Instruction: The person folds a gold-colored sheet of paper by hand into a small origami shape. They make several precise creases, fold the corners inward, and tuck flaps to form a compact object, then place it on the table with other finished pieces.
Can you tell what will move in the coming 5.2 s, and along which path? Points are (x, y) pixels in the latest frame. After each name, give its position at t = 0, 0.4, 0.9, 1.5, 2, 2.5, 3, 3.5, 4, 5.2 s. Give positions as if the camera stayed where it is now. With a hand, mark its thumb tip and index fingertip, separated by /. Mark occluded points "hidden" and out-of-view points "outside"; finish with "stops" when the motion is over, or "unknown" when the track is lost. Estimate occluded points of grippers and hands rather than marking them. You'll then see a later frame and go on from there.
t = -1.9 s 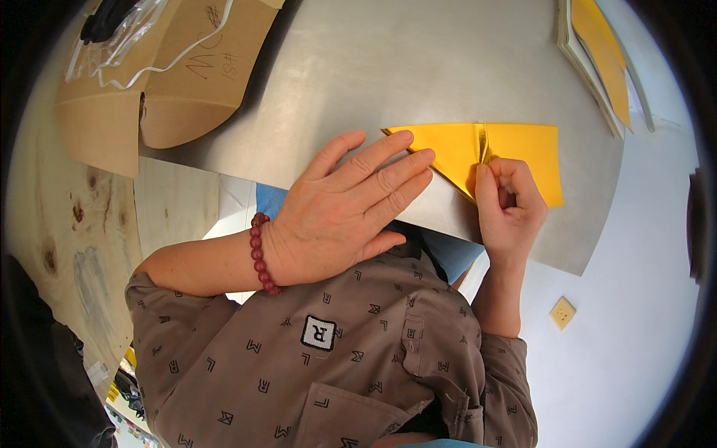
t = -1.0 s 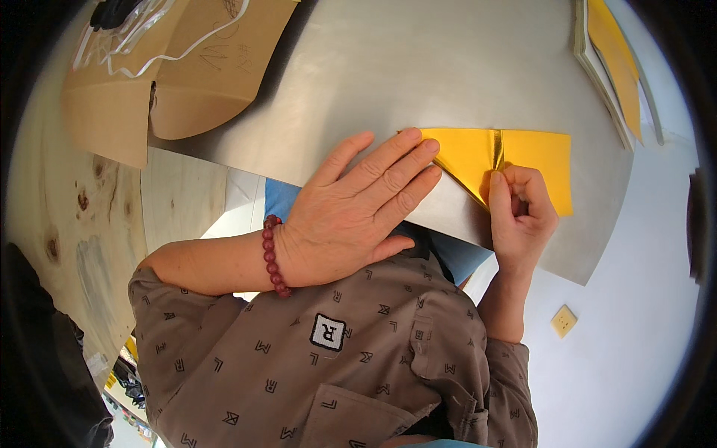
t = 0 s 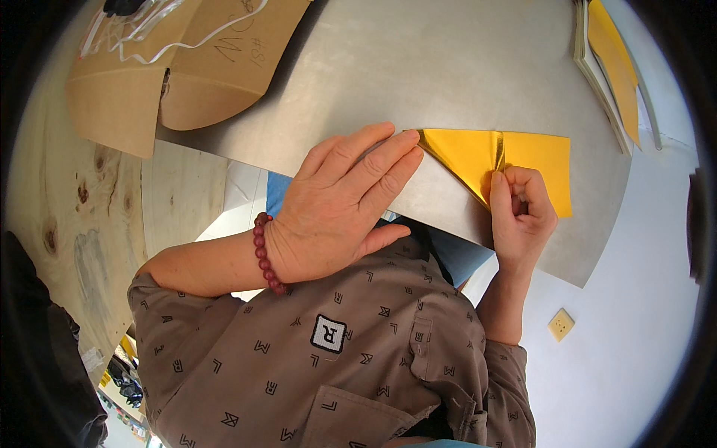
left hand: (393, 231)/(416, 153) (393, 190)/(416, 126) (405, 154)/(405, 138) (403, 158)/(411, 145) (415, 232)/(447, 189) (410, 238)/(440, 186) (402, 232)/(427, 167) (416, 227)/(431, 156) (419, 221)/(434, 154) (412, 210)/(432, 155)
right hand: (495, 175)/(499, 183) (497, 176)/(501, 182) (498, 182)/(504, 190) (493, 177)/(498, 181) (494, 177)/(500, 183) (495, 175)/(499, 182) (486, 177)/(491, 181) (482, 176)/(490, 179) (485, 175)/(488, 149) (455, 201)/(482, 163)

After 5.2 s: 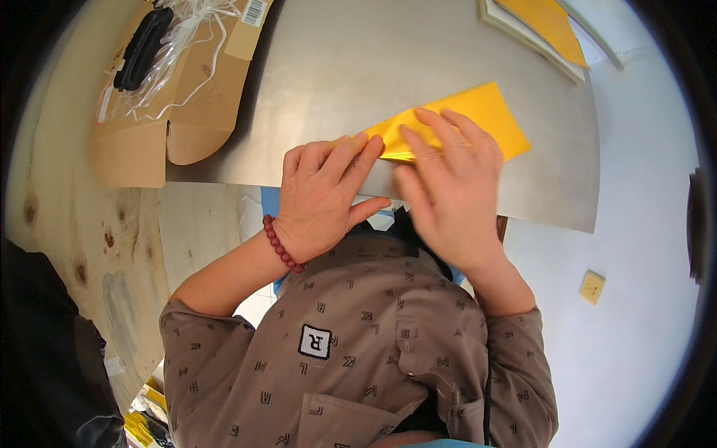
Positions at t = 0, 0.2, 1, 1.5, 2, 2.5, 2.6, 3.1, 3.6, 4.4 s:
gold foil paper sheet: (437, 121) (444, 130) (439, 132) (437, 133) (451, 103) (451, 112) (451, 113) (454, 114) (446, 110) (451, 143)
left hand: (377, 199)/(375, 145) (370, 192)/(371, 146) (417, 224)/(422, 164) (376, 211)/(384, 154) (392, 217)/(407, 176) (515, 218)/(530, 188) (513, 216)/(528, 188) (517, 214)/(532, 190) (410, 113)/(420, 96) (388, 191)/(399, 157)
right hand: (403, 174)/(411, 132) (343, 201)/(358, 138) (426, 216)/(436, 171) (431, 215)/(437, 170) (467, 167)/(465, 133) (493, 116)/(477, 100) (494, 115)/(478, 98) (490, 98)/(477, 87) (424, 144)/(449, 104) (458, 187)/(463, 169)

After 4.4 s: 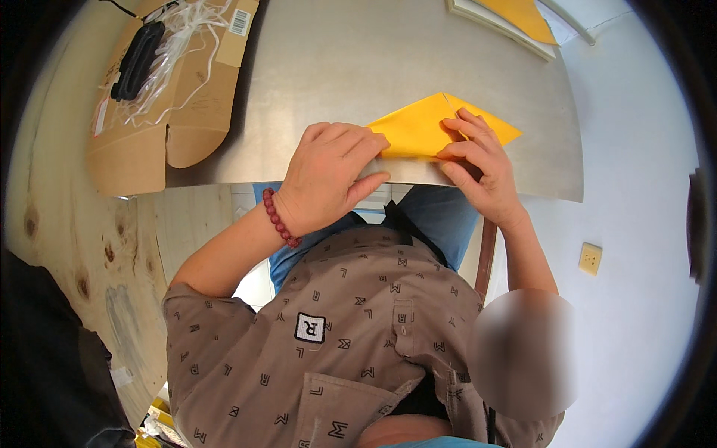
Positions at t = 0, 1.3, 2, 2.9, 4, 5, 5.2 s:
left hand: (378, 178)/(384, 144) (392, 205)/(408, 153) (388, 217)/(407, 155) (388, 219)/(403, 156) unknown
right hand: (443, 168)/(446, 151) (452, 148)/(460, 148) (455, 147)/(461, 148) (454, 148)/(461, 148) (448, 148)/(460, 148) (450, 148)/(443, 127) (446, 145)/(443, 128)

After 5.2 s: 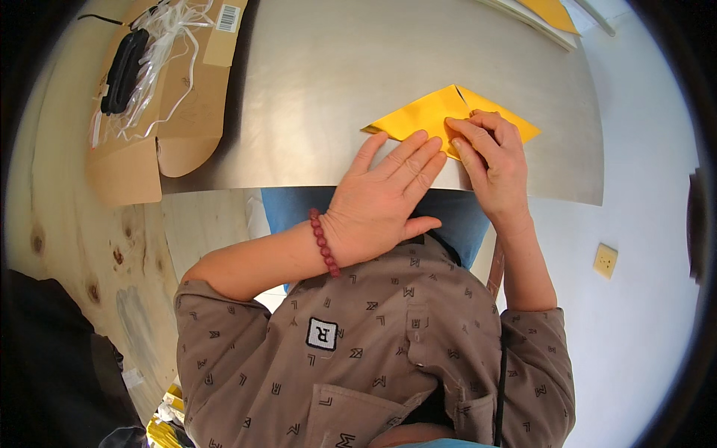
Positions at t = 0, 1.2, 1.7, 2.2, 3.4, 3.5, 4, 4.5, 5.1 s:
gold foil paper sheet: (446, 118) (444, 138) (449, 124) (457, 118) (451, 119) (456, 128) (452, 122) (445, 120) (456, 119)
left hand: (428, 221)/(442, 155) (368, 188)/(376, 160) (366, 114)/(368, 96) (453, 142)/(435, 81) (459, 155)/(444, 84) (464, 155)/(466, 90) (386, 159)/(404, 109) (332, 129)/(343, 98) (401, 132)/(411, 115)
right hand: (459, 142)/(456, 124) (461, 181)/(452, 157) (468, 94)/(455, 85) (456, 119)/(465, 71) (465, 114)/(461, 87) (466, 113)/(459, 86) (468, 114)/(460, 84) (469, 113)/(460, 83) (493, 146)/(485, 125)

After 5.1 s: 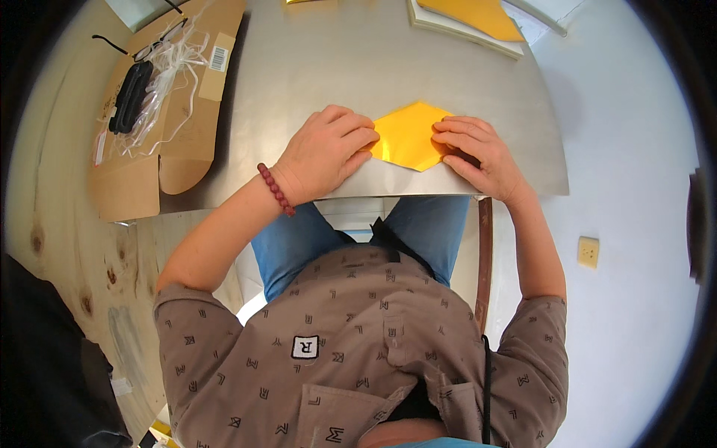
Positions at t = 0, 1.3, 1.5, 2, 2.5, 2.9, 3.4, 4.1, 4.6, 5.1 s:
gold foil paper sheet: (412, 136) (401, 125) stops
left hand: (366, 153)/(373, 137) (391, 189)/(390, 156) (391, 189)/(392, 156) (392, 190)/(396, 159) (387, 103)/(393, 90) (382, 108)/(388, 95) (383, 112)/(393, 95) (385, 117)/(401, 95) (387, 122)/(411, 100) (388, 121)/(414, 98)
right hand: (449, 155)/(439, 137) (406, 110)/(407, 90) (404, 110)/(405, 90) (403, 109)/(401, 87) (403, 110)/(401, 89) (412, 126)/(414, 104) (408, 126)/(411, 102) (417, 169)/(409, 139) (411, 172)/(408, 138) (419, 144)/(421, 111)

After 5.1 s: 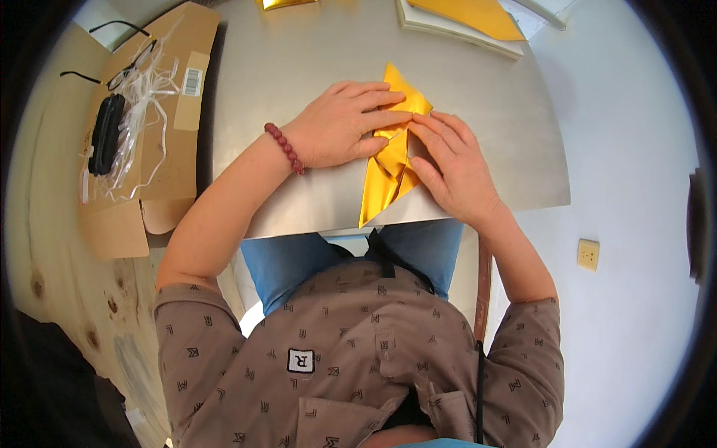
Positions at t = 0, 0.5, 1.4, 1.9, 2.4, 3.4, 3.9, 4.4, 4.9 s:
gold foil paper sheet: (393, 141) (387, 143) (386, 146) (390, 145) (392, 137) (392, 156) (395, 156) (398, 144) (399, 151)
left hand: (379, 136)/(406, 109) (383, 129)/(402, 103) (384, 136)/(401, 100) (380, 137)/(401, 100) (380, 140)/(400, 101) (382, 171)/(393, 120) (383, 189)/(397, 126) (378, 169)/(394, 128) (386, 178)/(390, 133)
right hand: (412, 162)/(414, 125) (400, 174)/(393, 139) (399, 181)/(392, 141) (406, 236)/(396, 188) (405, 147)/(408, 103) (403, 221)/(407, 188) (407, 210)/(412, 198) (410, 191)/(423, 194) (425, 228)/(431, 226)

